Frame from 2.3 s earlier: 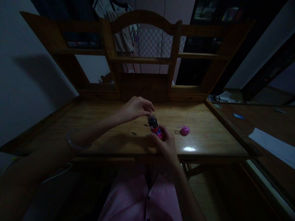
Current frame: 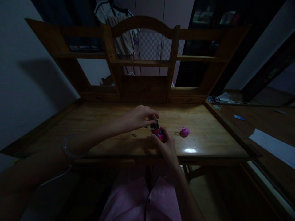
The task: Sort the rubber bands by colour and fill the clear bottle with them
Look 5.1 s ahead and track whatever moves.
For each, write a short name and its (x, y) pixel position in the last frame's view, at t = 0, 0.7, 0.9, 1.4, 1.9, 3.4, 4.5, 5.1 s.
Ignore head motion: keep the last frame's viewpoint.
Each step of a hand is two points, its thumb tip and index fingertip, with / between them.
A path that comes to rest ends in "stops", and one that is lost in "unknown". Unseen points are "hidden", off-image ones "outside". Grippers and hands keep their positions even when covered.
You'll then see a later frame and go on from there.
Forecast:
small dark rubber band: (146, 127) (146, 127) (146, 127) (146, 127) (146, 127) (136, 133) hidden hidden
left hand: (156, 122)/(160, 121) (156, 123)/(161, 121) (156, 122)/(160, 121) (157, 121)/(161, 119) (149, 110)/(149, 111) (135, 134)/(135, 135) (132, 137)/(133, 136) (131, 137)/(129, 138)

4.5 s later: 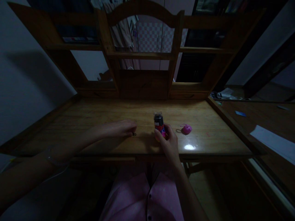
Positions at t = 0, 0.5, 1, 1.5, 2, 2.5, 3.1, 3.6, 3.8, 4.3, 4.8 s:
small dark rubber band: (134, 134) (133, 135) (131, 136) (137, 123) (155, 109) hidden hidden hidden hidden hidden hidden
left hand: (132, 134)/(133, 134) (131, 135)/(129, 135) (129, 135)/(128, 136) (136, 124)/(135, 124) (154, 108)/(156, 108) (157, 112)/(158, 112) (156, 111)/(158, 116) (154, 116)/(158, 115) (155, 116)/(158, 114) (158, 117)/(161, 117) (163, 121)/(163, 121)

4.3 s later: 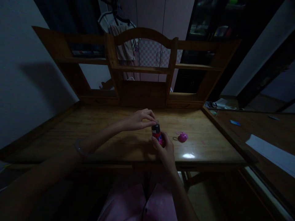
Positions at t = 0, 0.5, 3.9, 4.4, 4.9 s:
clear bottle with red label: (157, 133) (158, 134) (133, 135) (136, 136) (139, 116)
left hand: (155, 125)/(158, 125) (160, 129)/(160, 129) (139, 138)/(136, 130) (141, 139)/(138, 131) (145, 120)/(145, 114)

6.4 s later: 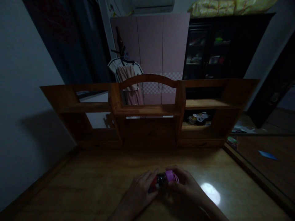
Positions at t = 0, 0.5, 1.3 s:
pink bottle cap with loop: (171, 176) (170, 181) (167, 181)
right hand: (172, 185)/(167, 172) (168, 176)/(172, 186) (172, 182)/(170, 180)

